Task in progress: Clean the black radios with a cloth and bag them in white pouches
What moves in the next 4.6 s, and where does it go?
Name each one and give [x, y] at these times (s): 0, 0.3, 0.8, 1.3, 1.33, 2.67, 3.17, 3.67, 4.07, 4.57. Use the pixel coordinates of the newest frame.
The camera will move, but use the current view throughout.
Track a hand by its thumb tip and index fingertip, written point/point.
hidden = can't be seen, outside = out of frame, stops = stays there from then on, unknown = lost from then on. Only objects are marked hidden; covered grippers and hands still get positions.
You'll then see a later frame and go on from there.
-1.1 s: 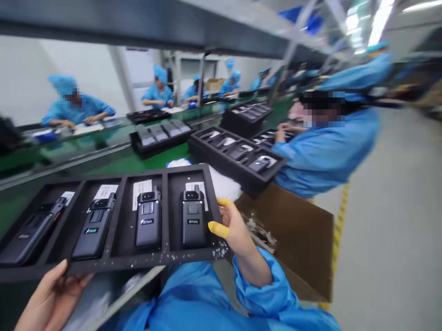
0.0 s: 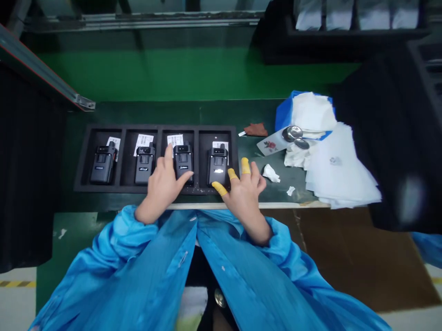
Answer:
black radio: [104, 165] [104, 165] [104, 165] [104, 165] [104, 165] [104, 165] [104, 165] [104, 165] [109, 164] [115, 164]
black radio: [183, 163] [186, 162] [177, 153] [178, 155] [179, 155] [172, 174] [174, 155] [181, 134] [184, 137] [184, 137]
black radio: [218, 165] [211, 165] [207, 162] [206, 159] [207, 159] [225, 165] [217, 151] [212, 135] stops
left hand: [187, 171]/[170, 146] [190, 175]/[177, 141] [177, 161]/[167, 144] [183, 173]/[177, 148] [183, 174]/[177, 148] [169, 184]/[179, 157] [183, 171]/[172, 127] [178, 129]/[174, 120] [129, 154]/[116, 139] [121, 170]/[105, 159]
right hand: [214, 182]/[226, 173] [207, 184]/[220, 170] [201, 184]/[208, 166] [199, 166]/[211, 150] [200, 166]/[212, 150] [226, 162]/[203, 154] [221, 152]/[219, 142] [215, 141]/[221, 126] [233, 165]/[236, 149] [202, 157]/[201, 141]

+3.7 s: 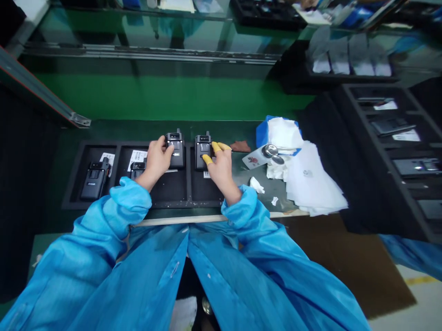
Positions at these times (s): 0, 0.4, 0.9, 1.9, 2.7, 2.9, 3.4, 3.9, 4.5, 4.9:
black radio: [95, 179] [101, 179] [108, 178] [99, 187] [99, 186] [104, 191] [117, 197] [123, 193] [98, 194] [108, 190]
black radio: [137, 170] [137, 170] [137, 170] [127, 183] [132, 177] [134, 175] [135, 191] [142, 187] [158, 181] [155, 178]
left hand: [172, 146]/[168, 138] [123, 169]/[111, 154] [114, 185]/[98, 173] [103, 196]/[103, 177] [112, 199]/[105, 178] [118, 201]/[96, 178] [119, 200]/[104, 184] [117, 204]/[106, 182] [88, 214]/[95, 171] [113, 215]/[93, 166]
right hand: [206, 157]/[211, 143] [222, 179]/[224, 164] [195, 171]/[193, 157] [134, 202]/[137, 180] unknown

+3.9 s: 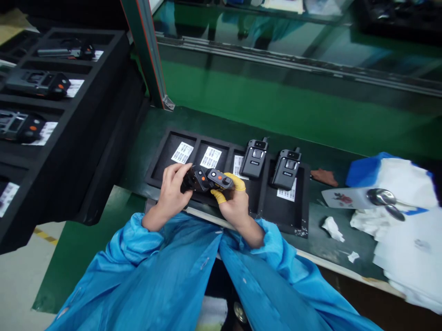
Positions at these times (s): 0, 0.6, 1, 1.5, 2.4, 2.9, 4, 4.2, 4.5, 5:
black radio: [198, 179] [193, 174] [196, 173] [194, 175] [232, 183] [247, 202] [259, 222] [256, 220] [252, 214] [251, 203]
black radio: [220, 181] [240, 182] [236, 177] [214, 146] [217, 148] stops
small white cloth: [333, 229] [333, 229] [333, 229] [333, 229] [333, 229] [350, 225] [272, 215] [280, 212] [280, 203] [277, 193]
left hand: [186, 186]/[191, 164] [189, 190]/[190, 152] [205, 199]/[182, 146] [182, 170]/[190, 155] [232, 172]/[240, 170] [260, 205]/[249, 185] [257, 233]/[274, 209] [253, 230]/[271, 206] [248, 221]/[266, 200] [248, 210]/[265, 190]
right hand: [214, 190]/[222, 176] [244, 179]/[229, 168] [241, 174]/[223, 171] [212, 146]/[223, 128] [374, 220]/[370, 204] [360, 235]/[347, 224] [302, 230]/[268, 225] [307, 227]/[274, 219] [313, 221]/[276, 212] [301, 203]/[271, 195]

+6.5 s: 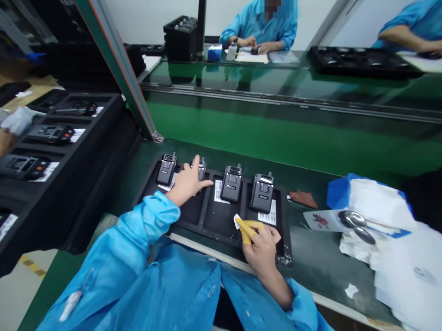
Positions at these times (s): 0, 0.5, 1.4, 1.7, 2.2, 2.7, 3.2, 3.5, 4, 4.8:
black radio: [200, 168] [201, 187] [206, 217] [206, 216] [203, 212] [201, 168] [199, 171] stops
black radio: [231, 184] [231, 184] [231, 184] [231, 184] [231, 184] [231, 184] [238, 178] [226, 203] [225, 218] [226, 216]
small white cloth: [237, 221] [242, 207] [208, 205] [216, 211] [225, 207] [240, 219] [242, 221] [259, 206] [228, 212] [242, 205]
left hand: [208, 180]/[193, 155] [198, 201]/[205, 175] [203, 223]/[214, 206] [201, 224]/[215, 207] [199, 221]/[210, 202] [213, 172]/[207, 153] [238, 189]/[232, 159] [223, 217]/[235, 194] [222, 225]/[237, 207] [223, 223]/[237, 205]
right hand: [247, 230]/[236, 226] [248, 215]/[239, 208] [224, 214]/[206, 214] [234, 215]/[213, 209] [242, 218]/[226, 214] [251, 234]/[239, 226] [252, 232]/[241, 227] [266, 216]/[256, 205] [248, 225]/[227, 216] [258, 220]/[245, 223]

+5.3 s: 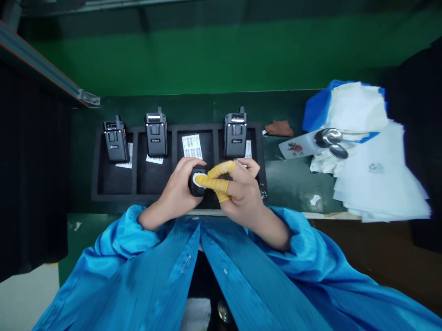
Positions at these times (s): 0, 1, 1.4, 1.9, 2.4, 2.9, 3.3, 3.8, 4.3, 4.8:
black radio: [198, 181] [196, 148] [195, 136] stops
black radio: [235, 134] [235, 134] [240, 132] [236, 178] [242, 184] [241, 182] [242, 182] [247, 183] stops
small white cloth: [198, 179] [252, 162] [254, 163] [258, 165] [254, 177] [249, 176] [252, 173] [253, 173] [285, 168] [286, 172]
left hand: [195, 188]/[205, 167] [221, 135]/[212, 102] [246, 137]/[240, 98] [233, 187]/[248, 161] [236, 190]/[253, 169] [238, 190]/[253, 169] [236, 189]/[255, 168] [240, 189]/[256, 170] [239, 190]/[259, 173] [239, 189]/[258, 168]
right hand: [219, 180]/[195, 181] [261, 171]/[250, 164] [262, 172]/[253, 165] [272, 173]/[253, 159] [278, 188]/[253, 181] [270, 188]/[244, 179] [276, 182]/[250, 176] [278, 181]/[254, 179] [308, 186]/[288, 183] [306, 183]/[287, 178]

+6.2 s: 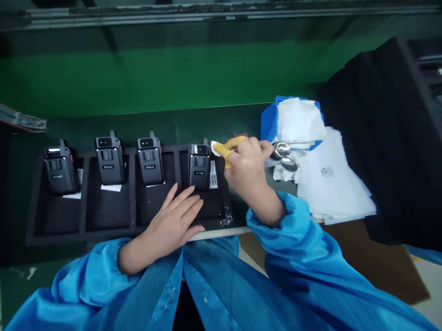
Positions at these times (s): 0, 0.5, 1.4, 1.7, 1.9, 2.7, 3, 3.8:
small white cloth: [215, 147] [197, 151] [203, 152] [218, 155] [229, 153] [216, 149] [193, 145] [202, 168]
left hand: [202, 225]/[205, 204] [205, 216]/[205, 193] [205, 216]/[203, 197] stops
right hand: [230, 154]/[215, 153] [206, 152]/[201, 159] [216, 156]/[205, 156] [230, 159]/[221, 162] [243, 161]/[232, 161] [228, 156]/[218, 156] [207, 150]/[200, 157] [212, 175]/[209, 184]

